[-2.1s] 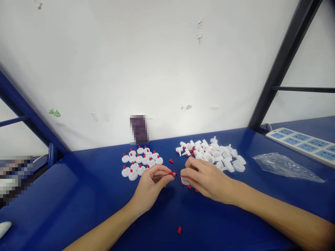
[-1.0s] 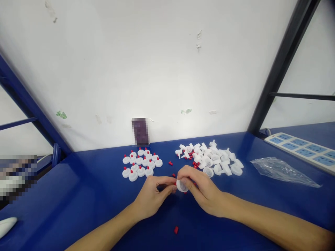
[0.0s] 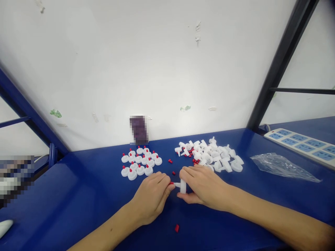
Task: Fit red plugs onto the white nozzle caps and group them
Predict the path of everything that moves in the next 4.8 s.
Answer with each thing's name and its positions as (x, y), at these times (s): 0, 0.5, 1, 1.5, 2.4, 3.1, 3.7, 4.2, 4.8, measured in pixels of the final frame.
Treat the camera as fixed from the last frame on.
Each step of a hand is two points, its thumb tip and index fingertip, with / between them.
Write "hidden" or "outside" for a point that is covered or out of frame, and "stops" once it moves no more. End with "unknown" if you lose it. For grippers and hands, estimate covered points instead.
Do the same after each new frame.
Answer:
white nozzle cap: (182, 186) (185, 192) (182, 192) (179, 184) (157, 172) stops
small red plug: (172, 183) (174, 189) (174, 191) (169, 180) (154, 167) stops
white nozzle cap: hidden hidden hidden hidden hidden hidden (193, 156) (177, 168) (178, 174)
small red plug: (177, 228) (177, 228) (177, 228) (177, 228) (177, 228) (173, 198) (171, 178) (167, 172) (167, 174)
left hand: (172, 185)/(168, 196) (173, 191)/(171, 202) (173, 194)/(171, 206) (171, 180)/(168, 192) (153, 168)/(149, 174) (182, 230)/(175, 229) (173, 180)/(174, 179) (171, 174)/(170, 172) (172, 177)/(171, 174)
right hand: (177, 194)/(185, 185) (181, 199)/(188, 191) (179, 203)/(187, 193) (174, 193)/(183, 185) (188, 154)/(189, 154) (183, 156)/(185, 157) (186, 154)/(186, 157) (183, 173)/(181, 175) (182, 181)/(173, 167)

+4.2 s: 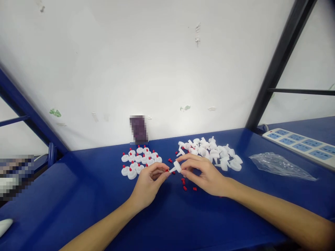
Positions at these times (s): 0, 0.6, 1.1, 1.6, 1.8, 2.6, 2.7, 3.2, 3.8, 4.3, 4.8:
white nozzle cap: (177, 167) (177, 173) (178, 178) (182, 179) (181, 181) (181, 188) (182, 189) (180, 191) (179, 184) (165, 172) (166, 173)
small red plug: (167, 171) (167, 173) (169, 174) (172, 177) (171, 178) (172, 184) (173, 185) (172, 188) (171, 181) (160, 169) (165, 168)
left hand: (171, 173)/(170, 171) (172, 175)/(171, 173) (172, 176)/(173, 174) (171, 179)/(174, 184) (171, 179)/(169, 190) (172, 185)/(168, 198) (171, 187)/(169, 198) (170, 188)/(167, 199) (171, 180)/(166, 193) (160, 170)/(155, 180) (161, 171)/(153, 176)
right hand: (183, 171)/(181, 174) (182, 179)/(173, 166) (177, 190)/(175, 178) (184, 187)/(185, 182) (181, 188)/(185, 184) (180, 197)/(186, 190) (180, 198)/(186, 191) (180, 200)/(186, 194) (177, 194)/(184, 189) (196, 162)/(197, 161) (195, 162)/(197, 166)

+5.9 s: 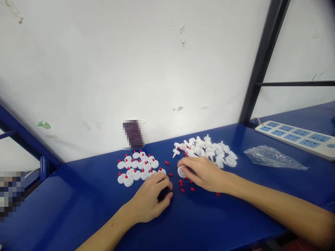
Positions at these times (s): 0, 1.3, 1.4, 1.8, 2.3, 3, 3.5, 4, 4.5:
white nozzle cap: (162, 172) (146, 172) stops
small red plug: (160, 169) (144, 169) stops
white nozzle cap: (182, 172) (181, 166) (180, 165) (181, 163) (179, 168) (179, 172) (180, 175) (180, 182) (178, 182)
small red plug: (171, 174) (171, 174) (171, 174) hidden hidden (164, 179) (166, 181) (169, 183) (169, 183)
left hand: (169, 193)/(172, 193) (165, 181)/(166, 189) (165, 182)/(170, 181) (165, 182)/(175, 175) (165, 182)/(173, 176) (163, 181)/(168, 182) (166, 187)/(172, 189) (165, 187)/(169, 184) (164, 187)/(170, 187)
right hand: (184, 168)/(180, 170) (187, 170)/(178, 166) (185, 171)/(178, 164) (181, 169)/(178, 161) (180, 173)/(175, 165) (179, 177)/(173, 168) (180, 181)/(174, 173) (182, 190)/(179, 179) (177, 193)/(169, 176)

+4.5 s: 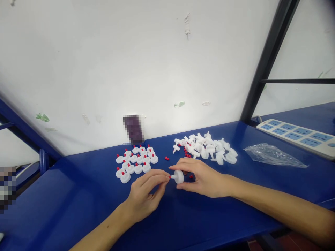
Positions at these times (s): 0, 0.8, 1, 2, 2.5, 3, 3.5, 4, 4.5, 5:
white nozzle cap: (178, 176) (180, 181) (180, 180) (179, 186) (178, 185) (179, 186) (185, 192) (187, 195) (192, 193) (182, 186)
small red plug: (169, 177) (170, 179) (170, 180) (170, 184) (169, 183) (170, 184) (176, 183) (175, 190) (179, 193) (172, 186)
left hand: (164, 181)/(170, 181) (166, 182)/(166, 189) (167, 181)/(167, 188) (171, 188)/(167, 198) (169, 186)/(164, 198) (170, 186)/(167, 199) (176, 192)/(175, 206) (175, 195)/(171, 207) (179, 197)/(177, 212) (170, 189)/(167, 199)
right hand: (177, 187)/(169, 171) (179, 191)/(184, 187) (178, 189)/(184, 185) (177, 195)/(183, 187) (177, 193)/(182, 186) (177, 193)/(183, 185) (180, 201)/(189, 194) (187, 203)/(193, 194) (182, 198)/(195, 195) (180, 196)/(185, 188)

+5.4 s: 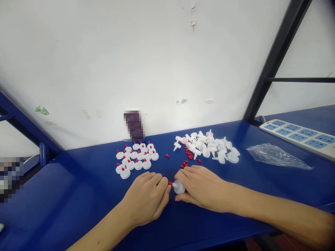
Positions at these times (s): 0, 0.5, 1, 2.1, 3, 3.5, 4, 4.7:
white nozzle cap: (179, 186) (182, 191) (184, 197) (190, 194) (187, 178) (187, 191) (187, 190) (198, 181)
small red plug: (170, 183) (172, 187) (174, 192) (171, 187) (171, 178) (174, 187) (180, 185) (187, 182)
left hand: (167, 187)/(163, 195) (170, 189)/(169, 202) (173, 194)/(171, 205) (167, 189)/(168, 202) (169, 181)/(174, 179) (168, 187)/(174, 184) (170, 188)/(177, 185) (168, 187)/(176, 189)
right hand: (175, 199)/(182, 188) (179, 197)/(185, 190) (181, 207)/(189, 199) (184, 206)/(198, 199) (182, 188)/(172, 183) (181, 208)/(173, 194) (182, 203)/(178, 194) (184, 167)/(188, 191)

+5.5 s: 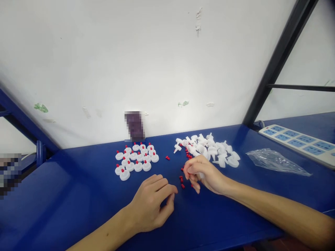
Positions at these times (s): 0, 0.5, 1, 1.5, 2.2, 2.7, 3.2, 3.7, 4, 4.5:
white nozzle cap: (201, 175) (202, 172) (205, 169) (200, 173) (205, 177) (207, 176) (208, 174) (202, 174) (206, 176) (200, 176)
small red plug: (190, 176) (190, 171) (196, 168) (195, 171) (194, 175) (195, 176) (194, 173) (191, 171) (194, 174) (191, 171)
left hand: (170, 193)/(178, 196) (171, 195)/(178, 198) (173, 197)/(180, 200) (173, 196)/(180, 199) (213, 213)/(187, 186) (199, 184)/(185, 182) (194, 175)/(180, 180) (190, 172)/(183, 176) (192, 177)/(191, 173) (190, 173)/(191, 172)
right hand: (189, 172)/(188, 180) (195, 171)/(184, 168) (200, 168)/(198, 172) (190, 164)/(182, 165) (196, 157)/(192, 178) (195, 165)/(205, 181) (194, 163)/(204, 178) (190, 158)/(189, 171) (197, 167)/(194, 168) (190, 159)/(194, 179)

